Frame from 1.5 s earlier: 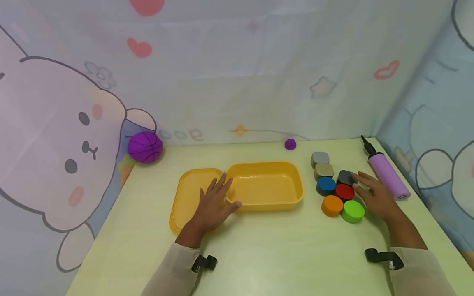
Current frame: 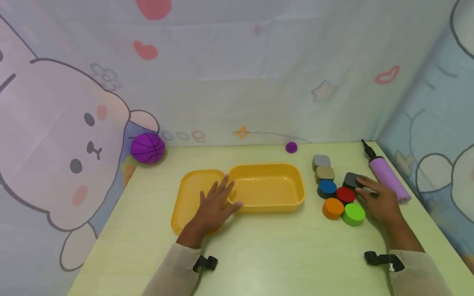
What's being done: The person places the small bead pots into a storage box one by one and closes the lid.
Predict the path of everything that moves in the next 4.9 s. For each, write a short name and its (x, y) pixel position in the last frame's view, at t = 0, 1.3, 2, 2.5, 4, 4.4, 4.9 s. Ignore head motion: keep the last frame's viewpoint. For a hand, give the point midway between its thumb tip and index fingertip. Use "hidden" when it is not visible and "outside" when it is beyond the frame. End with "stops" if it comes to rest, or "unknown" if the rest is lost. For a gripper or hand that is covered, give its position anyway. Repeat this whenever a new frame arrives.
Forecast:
dark gray square bead pot: (353, 180) (329, 167) (299, 169) (281, 170) (248, 180) (243, 184) (239, 184)
right hand: (347, 180) (326, 167) (298, 169) (282, 170) (247, 178) (244, 179) (242, 180)

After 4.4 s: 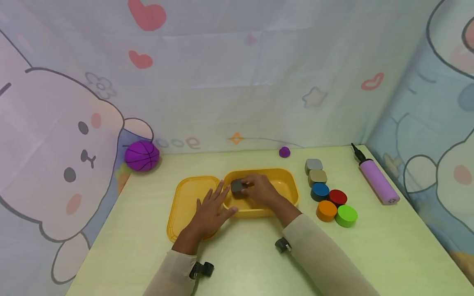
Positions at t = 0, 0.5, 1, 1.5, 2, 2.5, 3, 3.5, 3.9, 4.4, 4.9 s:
right hand: (240, 184) (237, 185) (237, 183) (252, 179) (272, 179) (293, 180) (311, 183) (322, 180) (321, 175) (318, 173) (315, 175)

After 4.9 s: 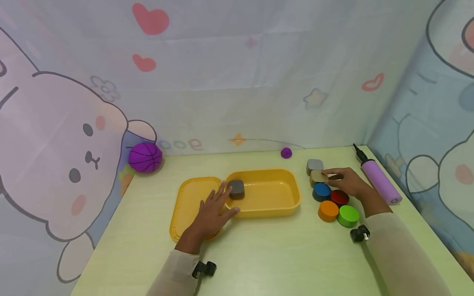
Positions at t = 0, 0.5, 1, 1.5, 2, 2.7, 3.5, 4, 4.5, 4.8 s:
beige square bead pot: (319, 177) (323, 177) (324, 177) (326, 170) (304, 170) (279, 177) (255, 190) (248, 199) (243, 201) (239, 201)
right hand: (316, 175) (320, 175) (319, 176) (322, 169) (303, 168) (279, 176) (255, 188) (247, 197) (244, 200) (242, 198)

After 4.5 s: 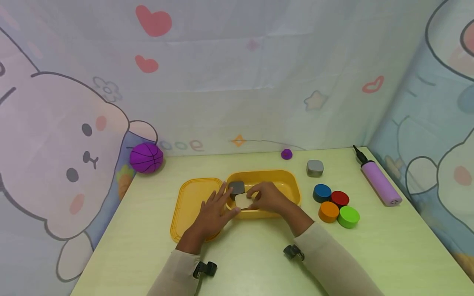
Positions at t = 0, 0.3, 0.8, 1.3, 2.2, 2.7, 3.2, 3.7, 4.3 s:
right hand: (245, 200) (243, 199) (243, 196) (255, 187) (281, 173) (296, 162) (306, 159) (309, 162) (309, 166)

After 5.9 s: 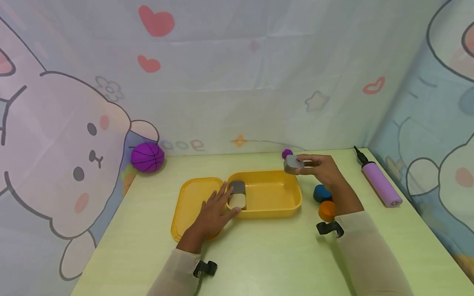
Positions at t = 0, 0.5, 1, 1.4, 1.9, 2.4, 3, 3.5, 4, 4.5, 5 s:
light gray square bead pot: (293, 164) (273, 173) (261, 180) (257, 185) (257, 188) stops
right hand: (291, 163) (272, 171) (259, 179) (255, 184) (254, 186) (251, 186) (267, 175) (284, 173) (300, 175) (310, 181) (315, 185)

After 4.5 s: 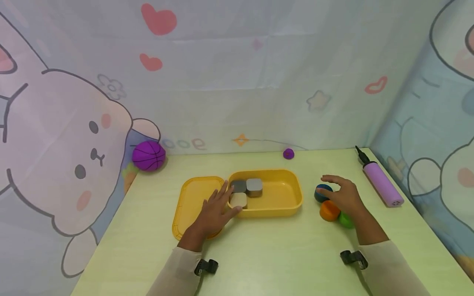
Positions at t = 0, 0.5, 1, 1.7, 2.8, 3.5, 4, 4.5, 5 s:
blue round bead pot: (323, 192) (323, 192) (324, 193) (324, 187) (298, 182) (272, 191) (263, 196) (261, 199) (255, 200)
right hand: (312, 181) (316, 185) (315, 188) (316, 182) (292, 181) (267, 189) (257, 195) stops

